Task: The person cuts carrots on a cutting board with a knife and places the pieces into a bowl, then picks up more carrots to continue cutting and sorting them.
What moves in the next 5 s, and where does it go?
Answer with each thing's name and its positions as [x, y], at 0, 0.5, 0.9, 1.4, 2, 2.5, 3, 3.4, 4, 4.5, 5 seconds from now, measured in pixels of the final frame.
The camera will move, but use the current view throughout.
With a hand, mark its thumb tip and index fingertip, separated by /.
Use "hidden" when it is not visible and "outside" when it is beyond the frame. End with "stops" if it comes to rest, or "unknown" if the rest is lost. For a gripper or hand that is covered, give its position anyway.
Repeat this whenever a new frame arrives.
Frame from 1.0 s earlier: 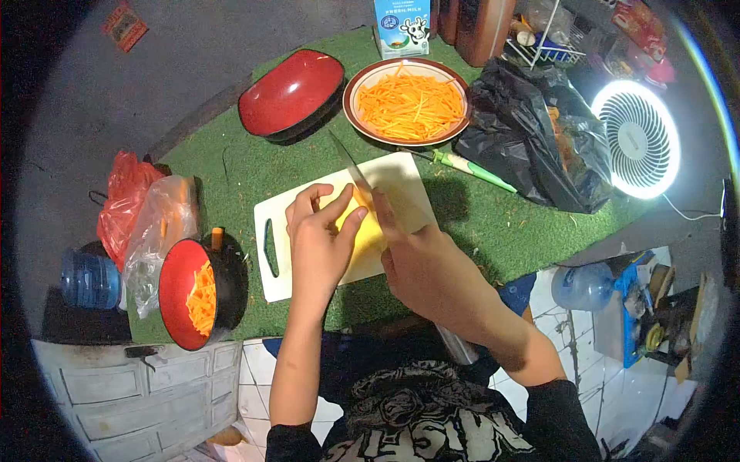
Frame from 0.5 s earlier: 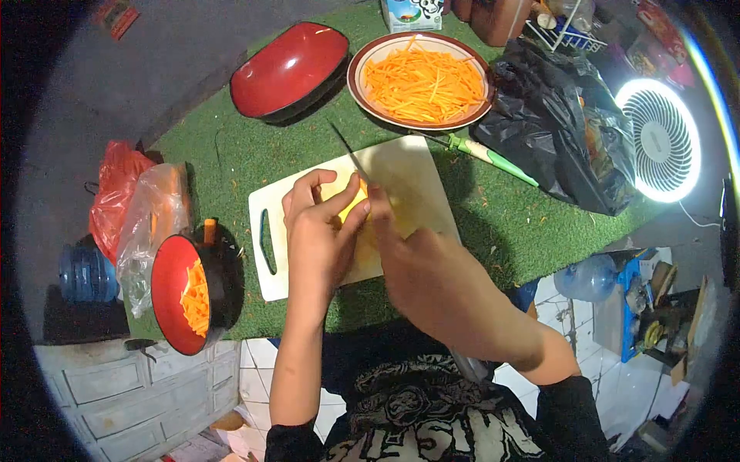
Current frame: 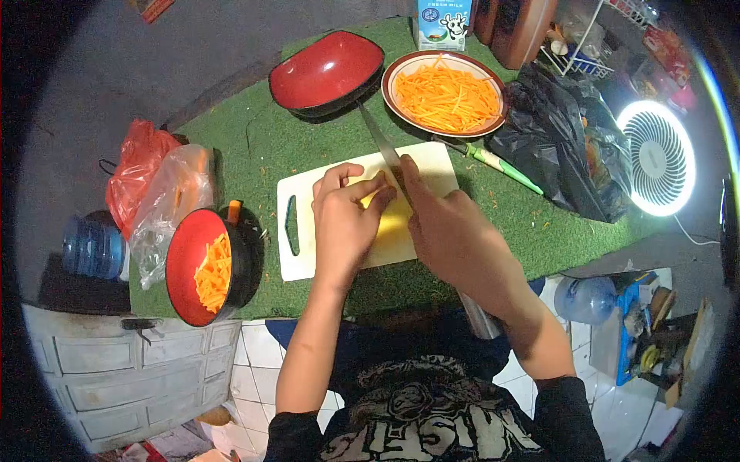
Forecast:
large steel kitchen knife: [405, 185] [400, 193] [396, 191] [469, 267] [501, 254] [479, 257] [446, 245] [292, 250] [206, 276] [355, 125] [377, 109]
bunch of thin carrot sticks: [386, 180] [388, 178] [383, 175] [392, 169] [389, 174] [384, 223] [290, 240] [223, 252] [240, 261] [240, 261] hidden
left hand: [387, 195]/[380, 177] [384, 197]/[379, 178] [384, 200]/[379, 181] [383, 196]/[392, 159] [386, 190]/[390, 181] [391, 267]/[386, 242] [341, 279]/[341, 267] [179, 277]/[176, 267] [179, 260]/[178, 245] [198, 212]/[196, 206] [236, 215]/[222, 210]
right hand: [420, 225]/[416, 166] [417, 236]/[408, 176] [413, 232]/[410, 196] [512, 333]/[493, 277] [527, 315]/[519, 251] [511, 316]/[498, 250] [486, 312]/[464, 252] [350, 309]/[295, 252] [257, 300]/[224, 283] [395, 181]/[377, 134] [401, 145]/[377, 107]

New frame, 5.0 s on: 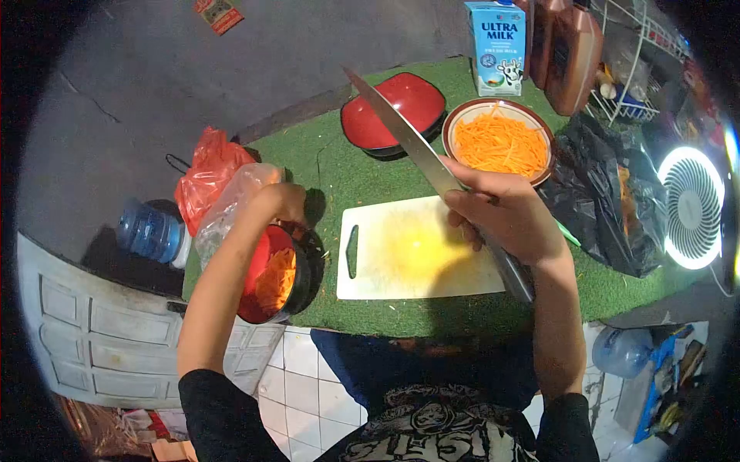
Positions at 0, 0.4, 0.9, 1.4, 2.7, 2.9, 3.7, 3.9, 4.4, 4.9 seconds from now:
large steel kitchen knife: [432, 165] [449, 156] [465, 206] [454, 258] [433, 256] [428, 250] [462, 252] [442, 265] [435, 262] [425, 246]
short carrot chunk: [300, 233] [300, 233] [300, 233] [441, 245] [439, 243] [441, 243] [435, 249] stops
left hand: [301, 233]/[288, 227] [414, 258]/[416, 241] [407, 258]/[405, 249] [431, 264]/[426, 236] [434, 263]/[422, 243] [429, 267]/[420, 237] stops
right hand: [450, 200]/[433, 162] [468, 179]/[451, 151] [475, 237]/[468, 194] [469, 320]/[469, 249] [447, 321]/[445, 255] [436, 303]/[435, 243] [479, 300]/[477, 241] [457, 315]/[458, 252] [455, 325]/[447, 261] [443, 294]/[428, 233]

